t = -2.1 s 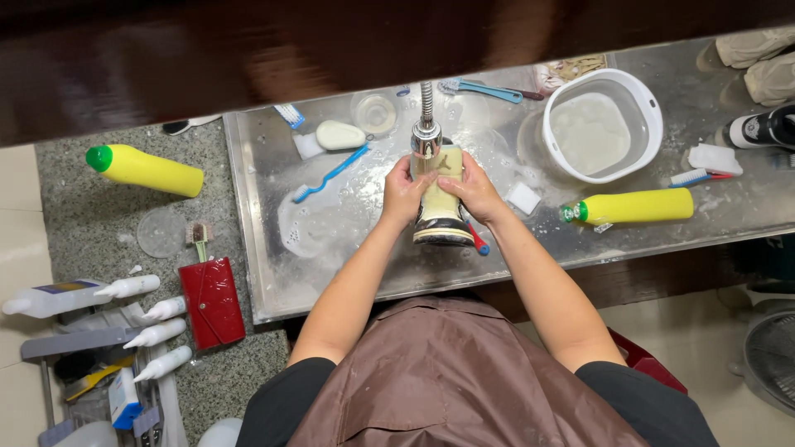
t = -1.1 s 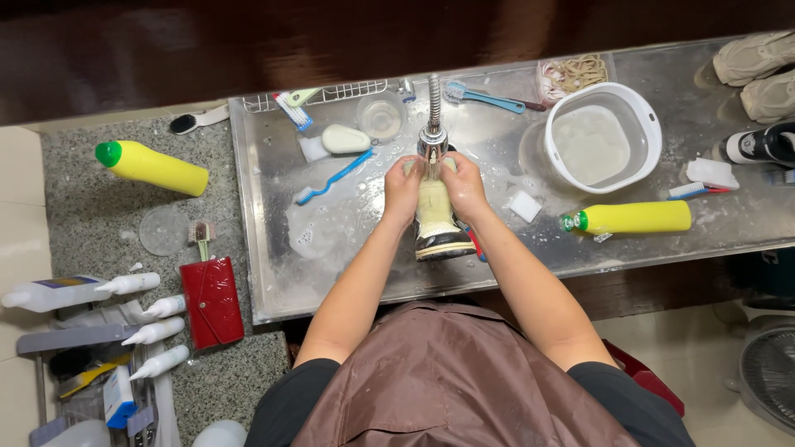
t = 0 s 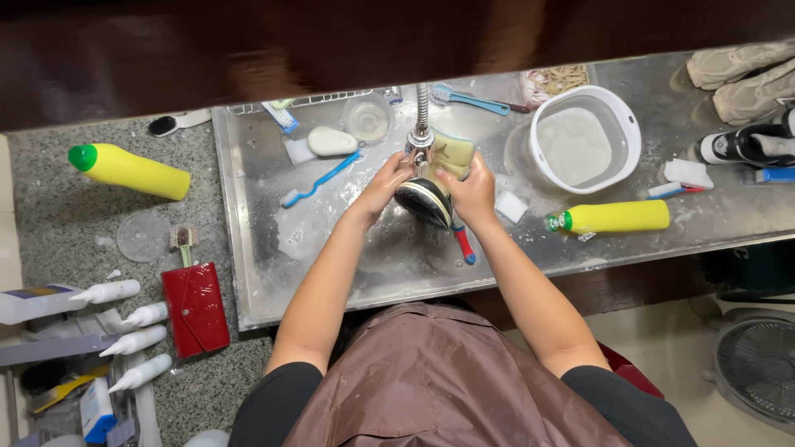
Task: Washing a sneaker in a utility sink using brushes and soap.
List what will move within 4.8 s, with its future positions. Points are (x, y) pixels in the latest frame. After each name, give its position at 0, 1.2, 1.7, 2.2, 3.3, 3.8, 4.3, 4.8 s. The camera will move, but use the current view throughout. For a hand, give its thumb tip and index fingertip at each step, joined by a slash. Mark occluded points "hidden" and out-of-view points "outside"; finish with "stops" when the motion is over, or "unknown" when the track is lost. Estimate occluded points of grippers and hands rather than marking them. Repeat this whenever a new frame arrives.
cream and black sneaker: (435, 184) (441, 181) (411, 202) (392, 207) (406, 228) (387, 216) (402, 212) (411, 223)
left hand: (409, 173)/(408, 149) (404, 179)/(410, 162) (369, 219)/(374, 186) (350, 234)/(352, 201) (351, 235)/(375, 221) (354, 263)/(354, 216) (378, 280)/(376, 234) (387, 260)/(376, 221)
right hand: (434, 173)/(449, 157) (469, 172)/(474, 161) (454, 202)/(447, 191) (432, 195)/(422, 177) (417, 242)/(408, 230) (418, 195)/(416, 177) (443, 180)/(440, 167) (442, 203)/(442, 175)

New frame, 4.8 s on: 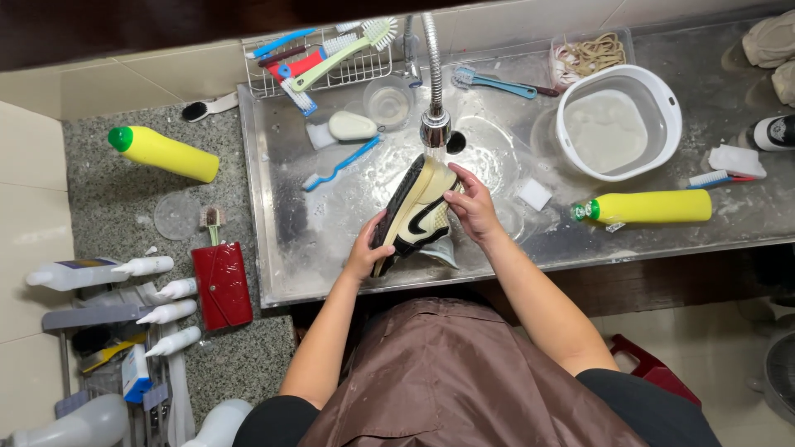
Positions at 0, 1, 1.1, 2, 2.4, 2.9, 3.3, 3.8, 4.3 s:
cream and black sneaker: (417, 214) (414, 205) (415, 202) (419, 215) (423, 219) (438, 215) (434, 198) (443, 185) (431, 211)
left hand: (392, 250)/(384, 212) (383, 242)/(385, 197) (388, 242)/(386, 198) (391, 252)/(390, 208) (398, 256)/(395, 211) (435, 255)/(419, 201) (449, 241)/(408, 196) (472, 249)/(421, 194) (454, 267)/(408, 219)
right hand: (448, 194)/(449, 166) (424, 200)/(437, 165) (427, 186)/(442, 159) (434, 205)/(437, 169) (452, 192)/(443, 174) (457, 182)/(455, 162) (461, 199)/(471, 174) (475, 211)/(490, 164) (451, 219)/(462, 196)

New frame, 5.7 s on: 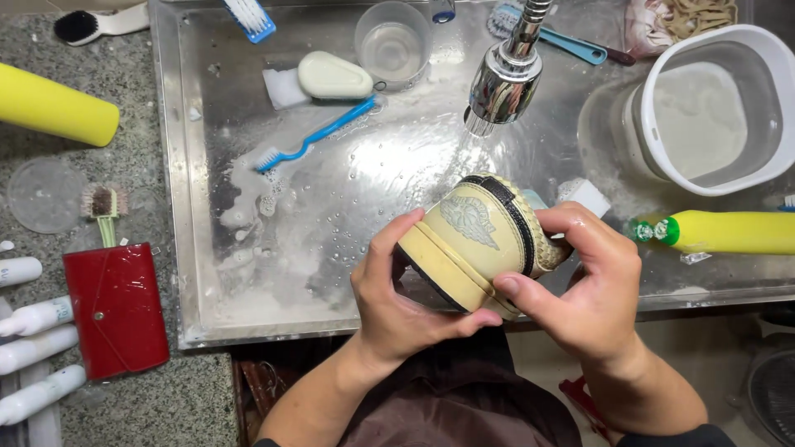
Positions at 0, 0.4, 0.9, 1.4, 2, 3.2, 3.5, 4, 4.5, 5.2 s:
cream and black sneaker: (478, 242) (478, 247) (523, 223) (564, 221) (584, 209) (561, 191) (565, 191) (570, 195) (566, 207) (507, 159)
left hand: (496, 318)/(416, 209) (502, 321)/(421, 222) (493, 273)/(466, 194) (457, 146)/(478, 145) (441, 177)/(469, 175) (457, 150)/(471, 141) (457, 146)/(468, 144) (461, 151)/(470, 152) (476, 156)/(486, 160) (423, 176)/(434, 165)
right hand: (501, 275)/(525, 227) (498, 290)/(532, 238) (501, 264)/(550, 245) (539, 266)/(554, 243) (540, 280)/(522, 264) (458, 213)/(487, 207) (475, 218)/(480, 186) (473, 218)/(510, 221) (520, 172)/(500, 184) (500, 151)/(510, 127)

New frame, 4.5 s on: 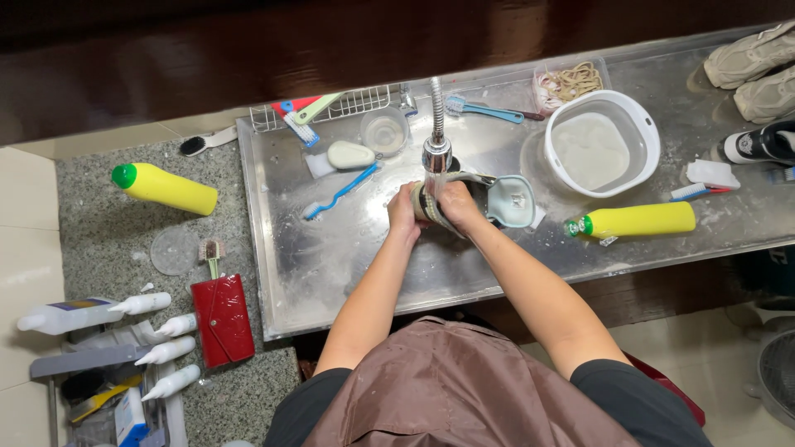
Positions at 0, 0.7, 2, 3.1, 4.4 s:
cream and black sneaker: (467, 201) (435, 184) (405, 197) (371, 188) (388, 219)
light blue scrub brush: (484, 109) (484, 109) (484, 109) (484, 109) (524, 139)
left hand: (410, 183)/(419, 185) (382, 199)/(389, 193) (400, 234)/(377, 196) (398, 250)/(362, 208) (351, 248)/(383, 243)
right hand: (429, 184)/(424, 195) (434, 182)/(438, 167) (430, 188)/(431, 198) (439, 87)/(441, 92) (542, 162)/(543, 146)

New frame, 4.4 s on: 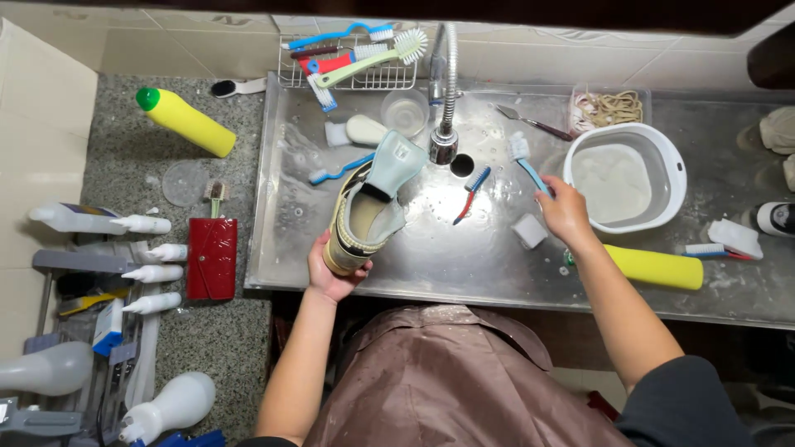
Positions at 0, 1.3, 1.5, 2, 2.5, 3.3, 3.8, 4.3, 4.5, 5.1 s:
cream and black sneaker: (369, 209) (395, 226) (388, 229) (388, 229) (381, 230) (388, 224) stops
light blue scrub brush: (530, 168) (599, 200) (591, 198) (438, 237) (382, 237) (386, 247) (381, 230) (392, 222) (380, 244) (384, 243)
left hand: (326, 227)/(359, 231) (390, 251)/(378, 252) (382, 246)/(360, 228) (377, 246)/(366, 222) (376, 247)/(367, 220) (378, 241)/(372, 215) (377, 238)/(370, 217) (376, 236)/(367, 212) (376, 231)/(367, 207) (379, 236)/(373, 211)
right hand: (535, 191)/(541, 177) (605, 210)/(605, 202) (596, 215)/(600, 203) (465, 260)/(461, 243) (399, 255)/(393, 241) (399, 261)/(394, 246) (389, 237)/(388, 232) (405, 244)/(399, 229) (394, 250)/(391, 243) (397, 252)/(395, 243)

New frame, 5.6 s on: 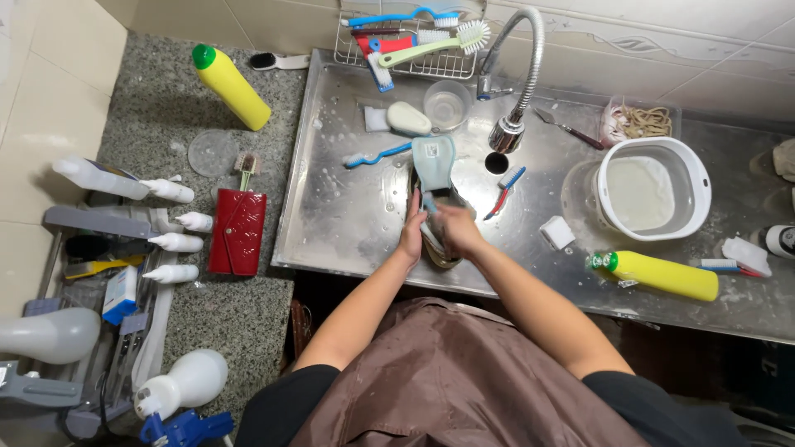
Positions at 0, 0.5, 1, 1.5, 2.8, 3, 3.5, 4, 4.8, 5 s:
cream and black sneaker: (437, 202) (439, 200) (437, 199) (436, 203) (448, 222) (449, 225) (461, 228) (447, 221) (455, 230) (451, 223)
light blue scrub brush: (434, 210) (438, 217) (450, 208) (449, 207) (460, 223) (462, 225) (462, 222) (462, 219) (461, 229) (492, 228)
left hand: (425, 215)/(421, 189) (419, 204)/(420, 186) (433, 209)/(417, 193) (429, 209)/(417, 193) (419, 250)/(442, 206) (422, 252)/(433, 223) (430, 251)/(439, 217) (428, 253)/(446, 213) (431, 254)/(445, 215) (428, 253)/(439, 217)
right hand: (438, 212)/(429, 205) (446, 230)/(436, 218) (457, 230)/(453, 209) (452, 227)/(452, 212) (456, 242)/(446, 229) (472, 237)/(464, 225) (454, 234)/(452, 231) (463, 230)/(466, 226) (475, 240)/(472, 233) (492, 239)/(495, 235)

